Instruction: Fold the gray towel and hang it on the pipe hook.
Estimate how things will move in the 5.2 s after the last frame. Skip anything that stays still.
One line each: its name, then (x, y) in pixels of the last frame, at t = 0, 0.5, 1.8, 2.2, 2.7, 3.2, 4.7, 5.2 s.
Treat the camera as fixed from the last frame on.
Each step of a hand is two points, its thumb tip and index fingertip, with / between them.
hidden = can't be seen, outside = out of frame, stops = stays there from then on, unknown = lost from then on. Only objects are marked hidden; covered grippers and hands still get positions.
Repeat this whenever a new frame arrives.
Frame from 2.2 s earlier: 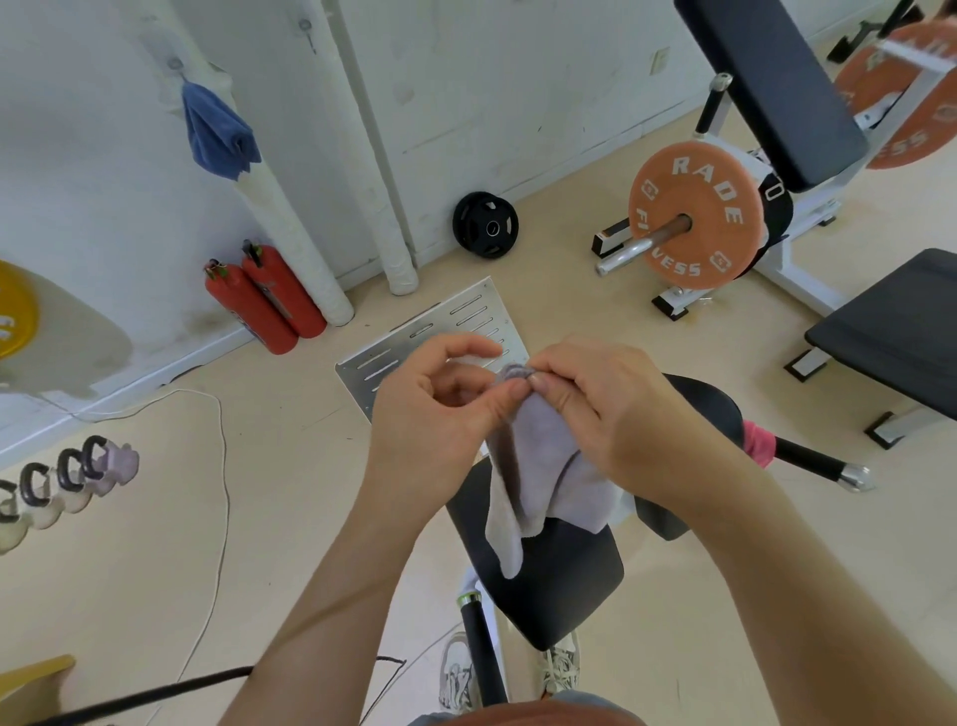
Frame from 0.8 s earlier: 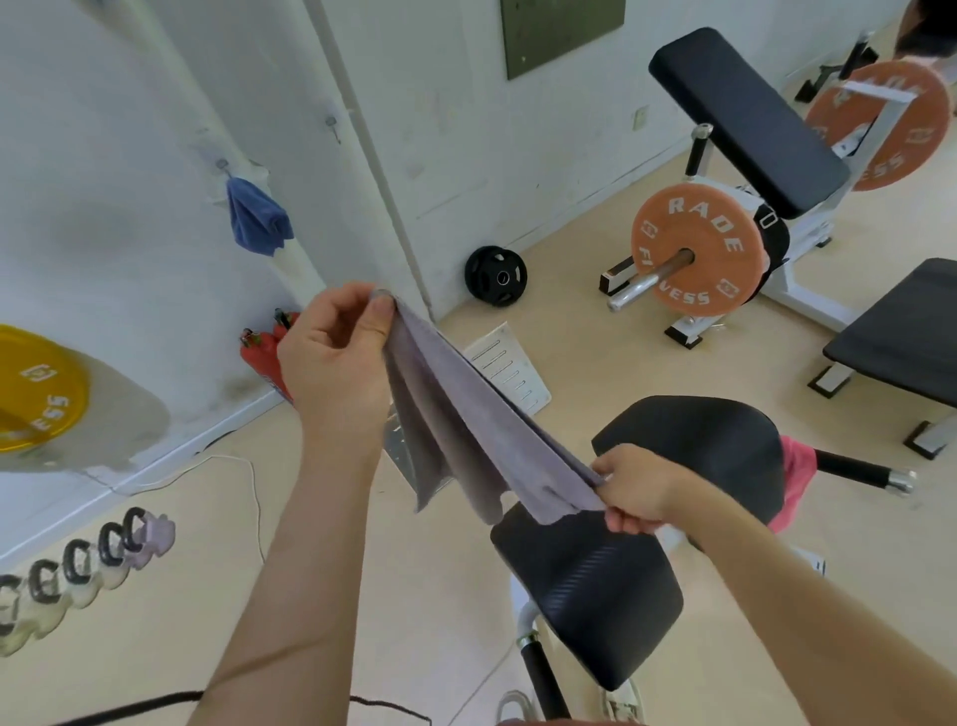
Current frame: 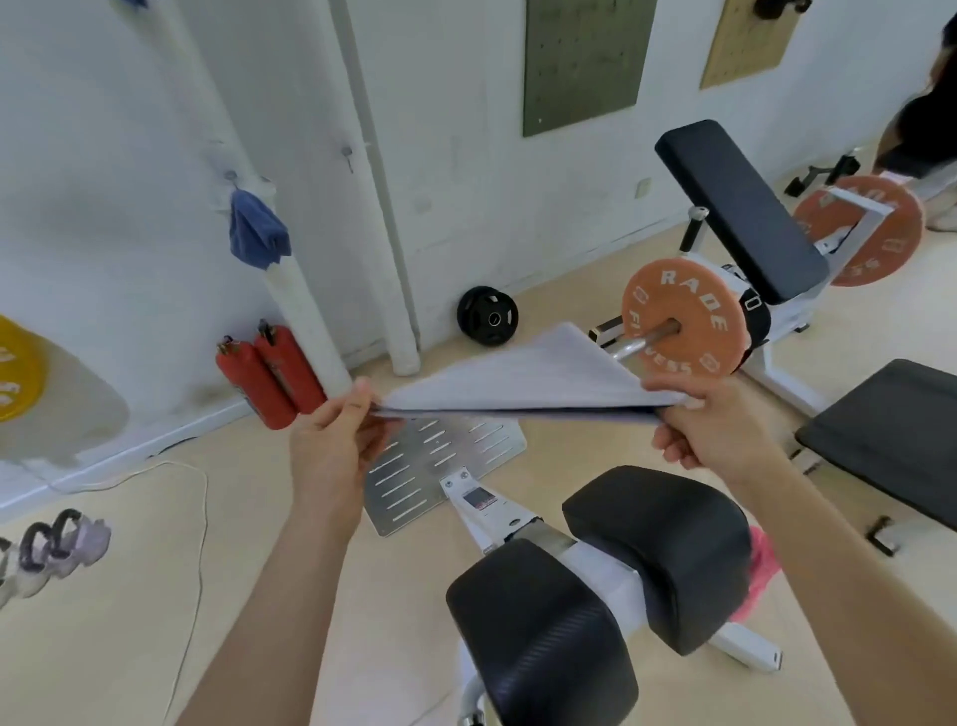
gray towel: (538, 380) (532, 612) (533, 608) (551, 607) (562, 586) (524, 609) (539, 589) (561, 560)
left hand: (367, 382)/(378, 396) (417, 661)/(417, 651) (433, 672)/(446, 653) (457, 658)/(471, 669) (461, 601)/(493, 611) (516, 556)/(530, 556) (528, 535)/(543, 491) (519, 517)/(533, 513)
right hand: (667, 409)/(640, 386) (669, 675)/(655, 660) (636, 613)/(623, 630) (646, 600)/(648, 591) (620, 560)/(623, 562) (553, 521)/(564, 545) (548, 526)/(540, 535) (627, 518)/(603, 506)

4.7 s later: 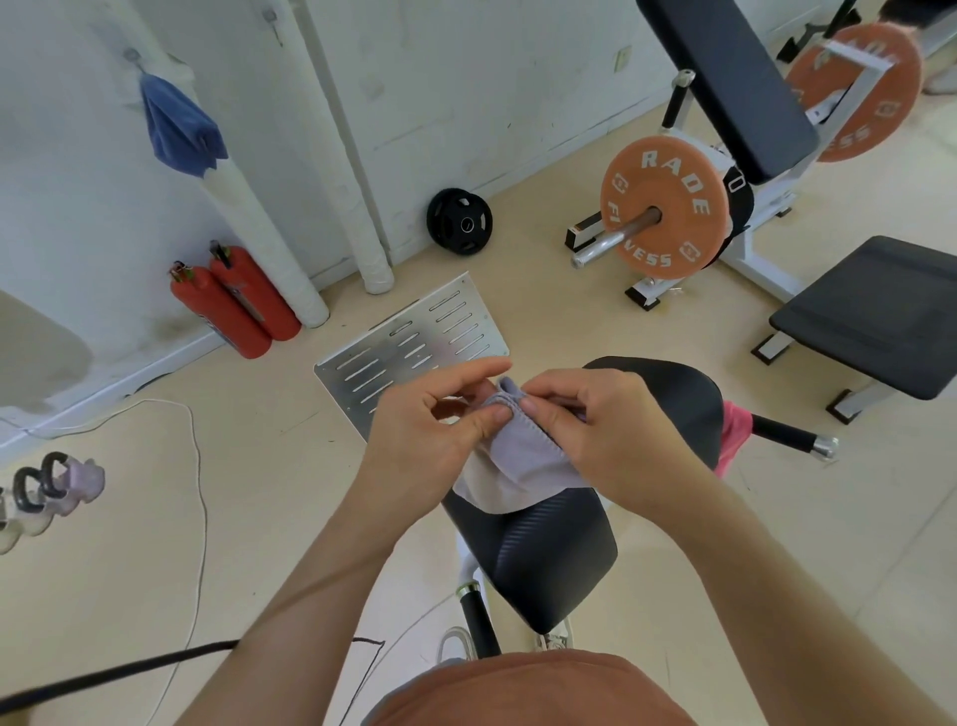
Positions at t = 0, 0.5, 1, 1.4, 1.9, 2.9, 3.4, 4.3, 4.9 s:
gray towel: (516, 457) (538, 432) (536, 406) (529, 405) (491, 399) (528, 508) (529, 512) (518, 502) (518, 513)
left hand: (503, 408)/(515, 359) (493, 393)/(506, 387) (481, 384)/(493, 377) (437, 381)/(447, 374) (409, 360)/(423, 349) (547, 599)/(555, 594) (446, 493)/(441, 478) (439, 486)/(443, 459) (561, 511)/(549, 461)
right hand: (523, 397)/(515, 408) (604, 387)/(580, 378) (607, 327)/(587, 325) (606, 331)/(579, 356) (540, 314)/(518, 317) (602, 535)/(608, 525) (598, 543)/(623, 525) (566, 564)/(551, 566) (578, 535)/(592, 552)

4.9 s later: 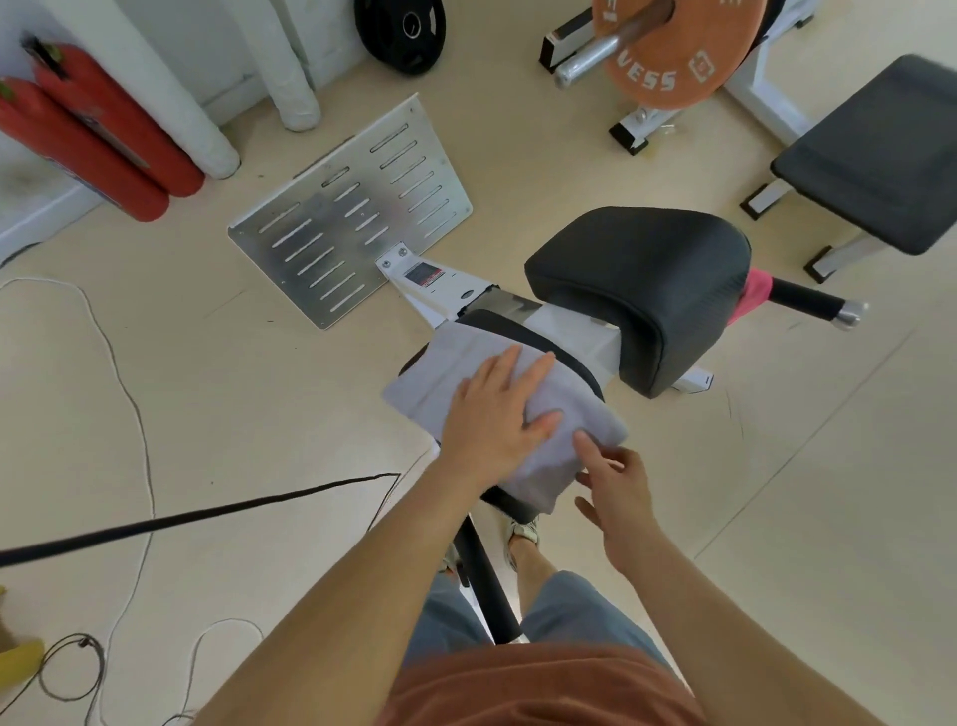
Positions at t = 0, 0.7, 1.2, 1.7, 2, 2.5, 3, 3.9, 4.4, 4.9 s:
gray towel: (504, 412) (504, 406) (531, 427) (554, 471) (607, 461) (624, 369) (616, 385) (606, 292) (419, 391) outside
left hand: (558, 409)/(542, 348) (600, 491)/(569, 443) (617, 505)/(636, 483) (603, 498)/(604, 479) (628, 490)/(632, 476) (577, 311)/(600, 284) (550, 317)/(530, 312) (539, 290)/(517, 311) (319, 240)/(208, 138) outside
right hand: (577, 433)/(590, 448) (593, 433)/(592, 420) (590, 435)/(590, 438) (545, 420)/(541, 418) (605, 377)/(590, 371) (602, 293)/(590, 339) (593, 334)/(535, 326) (670, 197)/(707, 156) (307, 304)/(453, 289) unknown

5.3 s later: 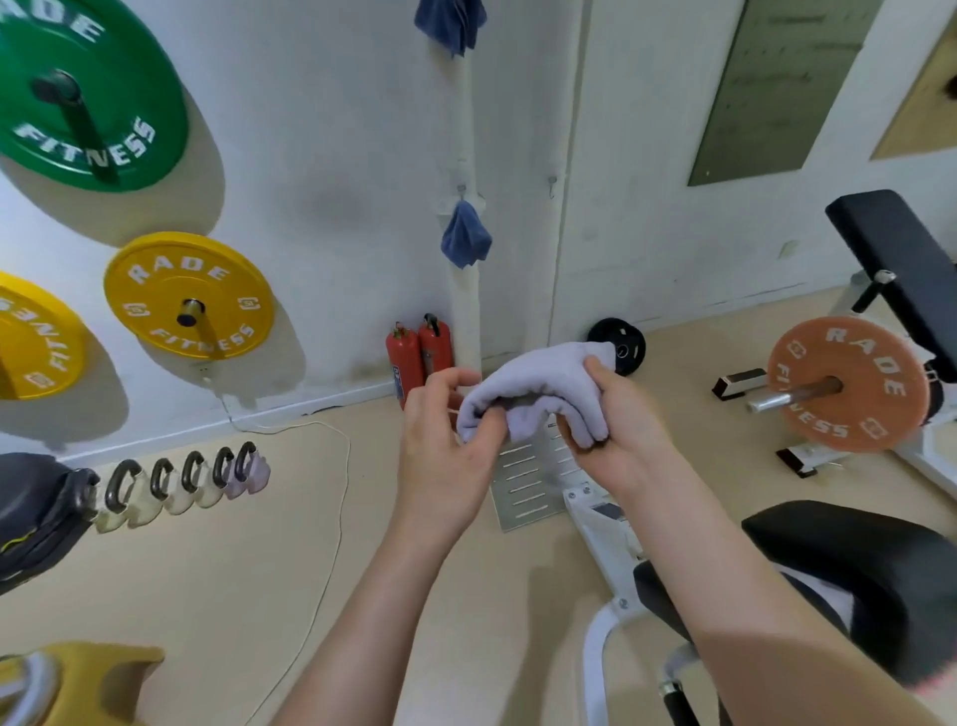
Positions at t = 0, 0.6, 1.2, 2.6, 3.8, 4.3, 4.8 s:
gray towel: (538, 386) (531, 326) (491, 244) (560, 105) outside (577, 8) outside
left hand: (498, 405)/(491, 377) (497, 327)/(509, 307) (479, 198)/(481, 207) (564, 54)/(555, 60) outside outside outside
right hand: (586, 358)/(554, 367) (559, 303)/(574, 276) (494, 192)/(479, 184) (566, 48)/(554, 60) outside outside outside

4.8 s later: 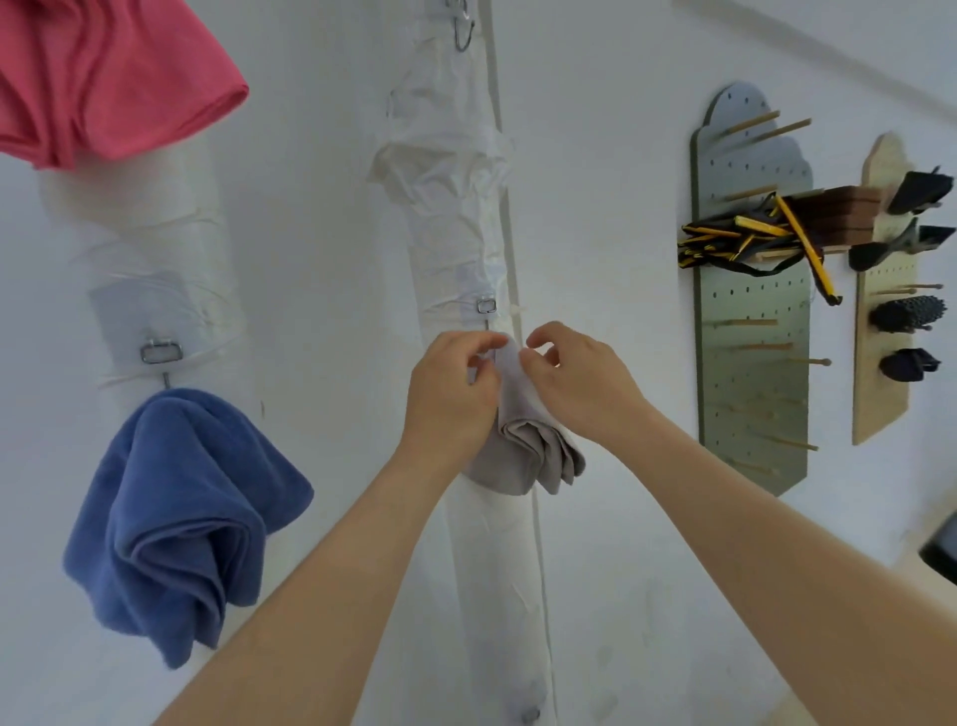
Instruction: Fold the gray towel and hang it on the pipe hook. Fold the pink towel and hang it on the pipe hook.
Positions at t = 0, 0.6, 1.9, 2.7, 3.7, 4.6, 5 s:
left hand: (486, 358)/(507, 335) (677, 716)/outside unknown
right hand: (526, 344)/(526, 338) (718, 725)/(692, 709) unknown

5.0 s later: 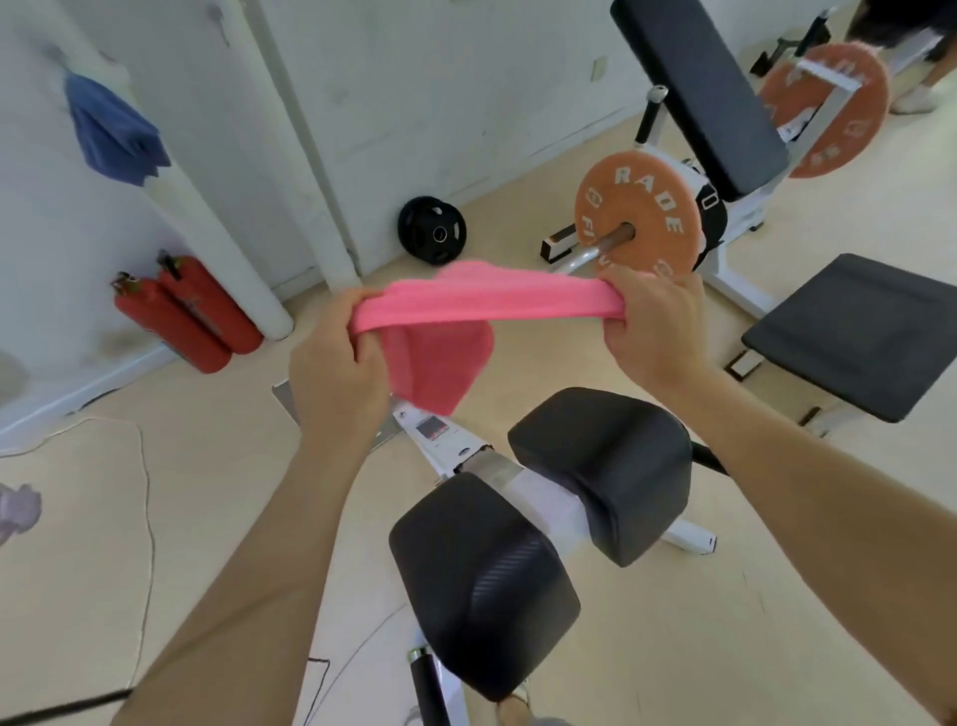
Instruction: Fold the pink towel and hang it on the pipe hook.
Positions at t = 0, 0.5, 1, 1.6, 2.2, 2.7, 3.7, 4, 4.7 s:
pink towel: (464, 317) (523, 486) (527, 497) (528, 487) (470, 543) (464, 555) (444, 559) (464, 582) (450, 565)
left hand: (356, 330)/(375, 288) (416, 571)/(415, 586) (417, 576)/(412, 569) (417, 528)/(416, 489) (473, 486)/(463, 449) (440, 490)/(464, 465) (492, 467)/(473, 445) (428, 496)/(442, 484) (443, 438)/(456, 427)
right hand: (610, 303)/(603, 291) (618, 501)/(612, 483) (630, 485)/(660, 459) (630, 462)/(626, 466) (482, 481)/(473, 488) (455, 469)/(442, 489) (490, 430)/(469, 478) (502, 423)/(503, 482) (465, 457)/(428, 446)

